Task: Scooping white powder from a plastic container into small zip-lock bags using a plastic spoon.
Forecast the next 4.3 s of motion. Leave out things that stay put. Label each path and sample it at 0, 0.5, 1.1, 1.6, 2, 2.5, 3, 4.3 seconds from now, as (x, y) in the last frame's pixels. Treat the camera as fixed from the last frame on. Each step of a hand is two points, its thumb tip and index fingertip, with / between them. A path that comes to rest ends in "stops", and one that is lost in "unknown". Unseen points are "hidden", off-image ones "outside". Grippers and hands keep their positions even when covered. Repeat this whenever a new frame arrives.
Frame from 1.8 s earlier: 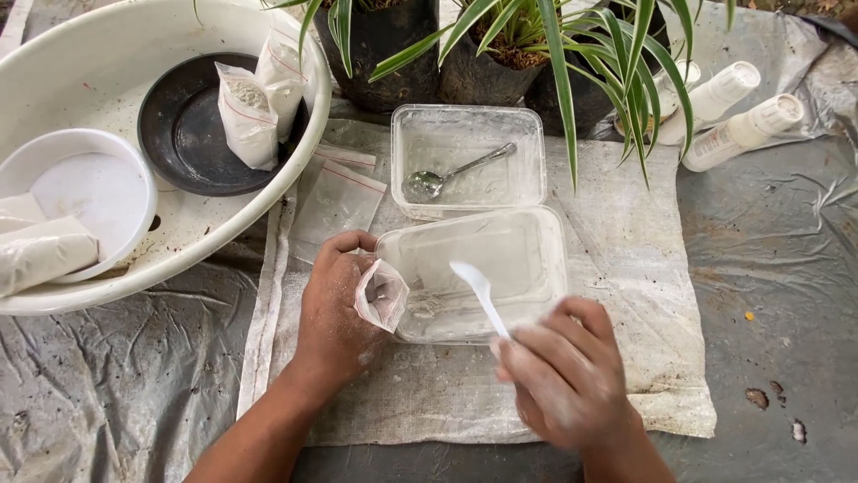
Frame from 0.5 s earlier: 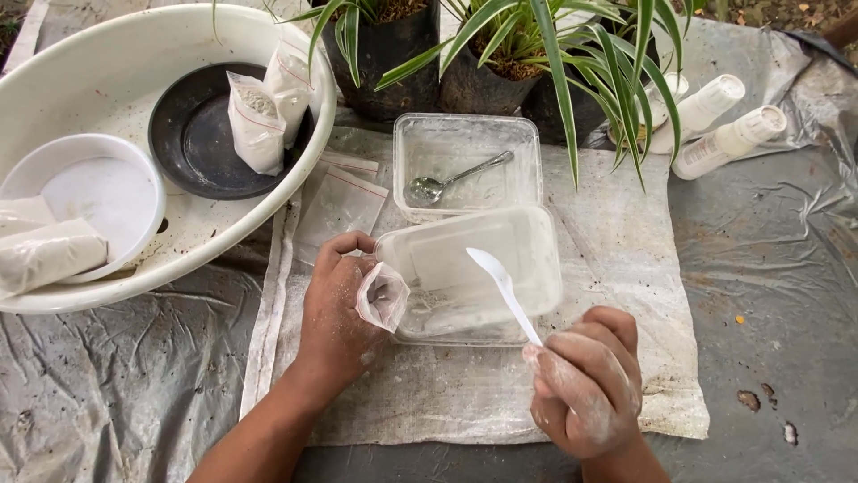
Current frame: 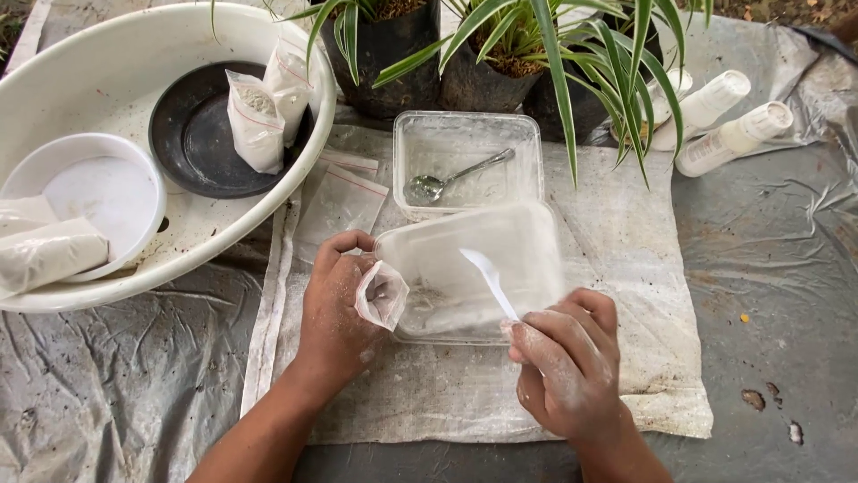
white plastic spoon: (503, 301) (503, 310) (496, 308) (491, 307) (491, 304) (497, 309) (540, 302) (490, 314)
right hand: (537, 333)/(514, 338) (533, 380)/(524, 361) (525, 362)/(515, 355) (504, 344)/(496, 333) (512, 340)/(498, 332) (530, 367)/(522, 355) (568, 331)/(555, 326) (503, 340)/(497, 328)

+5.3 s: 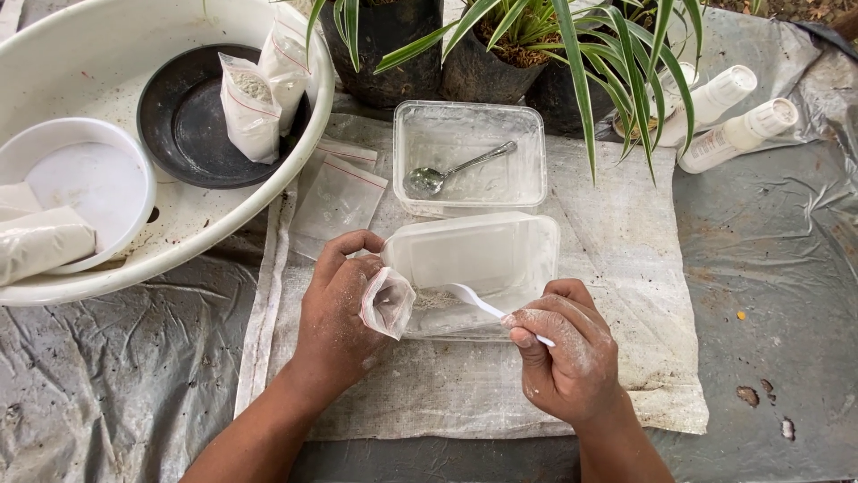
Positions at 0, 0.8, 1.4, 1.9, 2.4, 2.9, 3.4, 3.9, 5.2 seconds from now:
white plastic spoon: (497, 313) (491, 308) (532, 292) (514, 318) (530, 292) (473, 288) (471, 316) (480, 310) (493, 311)
small open zip-lock bag: (387, 302) (386, 296) (391, 287) (402, 301) (357, 265) (384, 278) (385, 286) stops
clear plastic powder container: (472, 275) (475, 281) (474, 276) (483, 274) (481, 276) (477, 276) (485, 293) (487, 295) (478, 296)
left hand: (402, 299)/(395, 278) (404, 300)/(391, 288) (421, 295)/(394, 252) (422, 315)/(408, 260) (399, 271)/(381, 261) (401, 283)/(391, 271) (395, 281)/(392, 281) (399, 283)/(396, 276) (399, 291)/(389, 278)
right hand: (516, 329)/(512, 323) (518, 301)/(504, 306) (589, 284)/(568, 288) (575, 335)/(564, 322) (580, 316)/(559, 304) (489, 308)/(486, 301) (485, 329)/(485, 328) (499, 329)/(495, 325) (531, 298)/(512, 302)

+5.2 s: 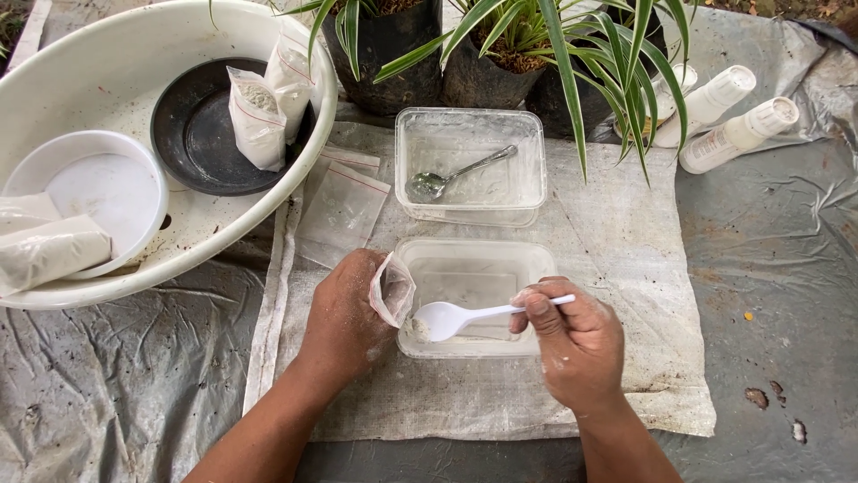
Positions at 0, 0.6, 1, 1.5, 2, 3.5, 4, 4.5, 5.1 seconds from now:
white plastic spoon: (492, 311) (505, 312) (507, 315) (473, 318) (466, 326) (488, 316) (482, 312) (511, 299) (465, 336)
small open zip-lock bag: (391, 290) (399, 297) (400, 293) (394, 288) (394, 293) (393, 294) (397, 295) (398, 291) (411, 304)
left hand: (401, 293)/(391, 280) (414, 312)/(405, 267) (414, 291)/(402, 266) (404, 295)/(398, 270) (403, 294)/(400, 279) (397, 290)/(398, 286) (403, 293)/(398, 290) (407, 285)/(399, 265) (431, 316)/(413, 269)
right hand: (530, 298)/(511, 303) (561, 333)/(547, 320) (557, 348)/(546, 340) (494, 330)/(491, 324) (488, 337)/(485, 335) (515, 318)/(504, 320) (512, 305)/(501, 312) (549, 288)/(534, 295) (492, 361)/(482, 350)

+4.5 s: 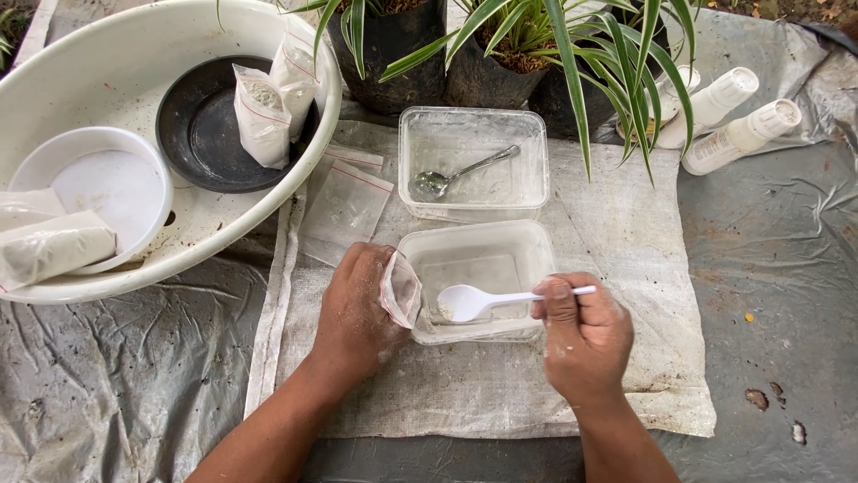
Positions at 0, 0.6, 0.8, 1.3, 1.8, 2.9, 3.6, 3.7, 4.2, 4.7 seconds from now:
white plastic spoon: (513, 298) (468, 334) (515, 316) (483, 297) (483, 305) (474, 328) (476, 286) (473, 291) (478, 310) (475, 311)
small open zip-lock bag: (401, 288) (413, 302) (408, 297) (407, 290) (406, 291) (407, 294) (354, 273) (374, 269) (389, 275) (397, 292)
left hand: (410, 283)/(403, 263) (433, 314)/(416, 267) (434, 307)/(414, 265) (425, 306)/(414, 275) (419, 296)/(410, 284) (428, 305)/(412, 263) (393, 262)/(368, 248) (407, 270)/(388, 260) (410, 276)/(393, 253) (410, 297)/(402, 286)
right hand: (552, 287)/(536, 293) (495, 358)/(485, 347) (560, 340)/(553, 345) (507, 299)/(496, 298) (509, 300)/(498, 303) (504, 366)/(500, 346) (494, 306)/(490, 302) (493, 310)/(487, 304) (496, 325)/(490, 320) (492, 334)/(486, 328)

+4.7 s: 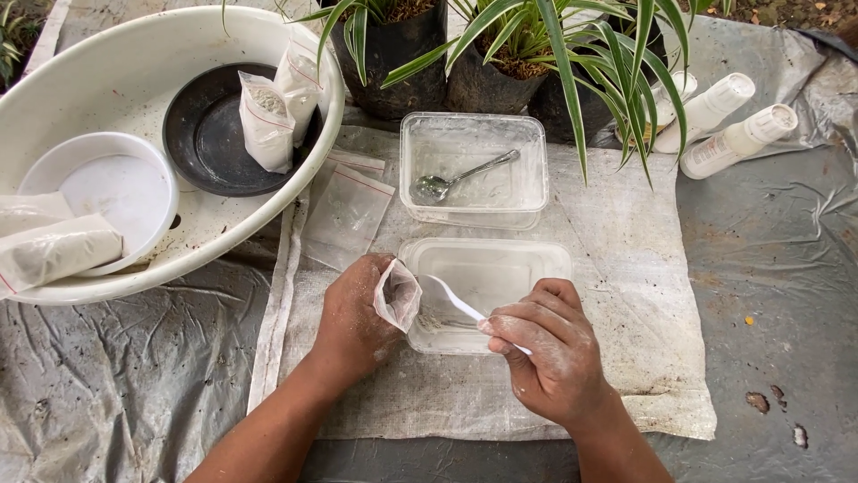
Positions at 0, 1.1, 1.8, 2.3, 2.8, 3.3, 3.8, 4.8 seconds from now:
white plastic spoon: (473, 313) (468, 327) (499, 328) (474, 330) (484, 317) (486, 302) (474, 328) (512, 305)
left hand: (410, 300)/(403, 289) (407, 296)/(405, 288) (406, 300)/(402, 289) (411, 297)/(399, 299) (409, 296)/(405, 302) (411, 298)/(402, 296) (403, 293)/(395, 299) (404, 296)/(389, 277)
right hand: (490, 336)/(485, 330) (493, 342)/(484, 342) (519, 338)/(510, 336) (495, 336)/(488, 335) (520, 303)/(502, 309) (517, 305)/(502, 302) (505, 335)/(489, 335) (567, 283)/(545, 298)

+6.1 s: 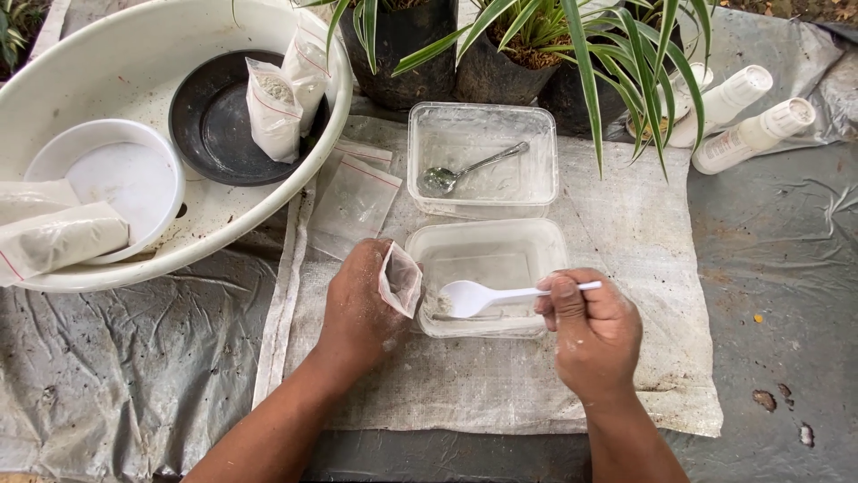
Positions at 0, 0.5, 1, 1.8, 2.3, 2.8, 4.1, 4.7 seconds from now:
white plastic spoon: (516, 294) (509, 308) (464, 330) (554, 274) (512, 247) (564, 225) (510, 252) (502, 268)
small open zip-lock bag: (399, 279) (418, 295) (431, 302) (404, 277) (395, 282) (349, 254) (351, 253) (346, 268)
clear plastic powder container: (488, 278) (491, 279) (497, 282) (489, 275) (485, 266) (533, 243) (492, 277) (483, 293)
left hand: (415, 282)/(398, 275) (440, 309)/(420, 259) (452, 314)/(431, 269) (411, 281)/(398, 247) (406, 276)/(394, 256) (389, 250)/(366, 243) (394, 253)/(371, 246) (391, 274)/(360, 253)
right hand: (557, 284)/(541, 291) (563, 326)/(547, 324) (488, 349)/(475, 335) (612, 277)/(598, 274) (562, 256)/(546, 251) (606, 245)/(587, 241) (542, 253)/(542, 244) (372, 353)/(391, 294)

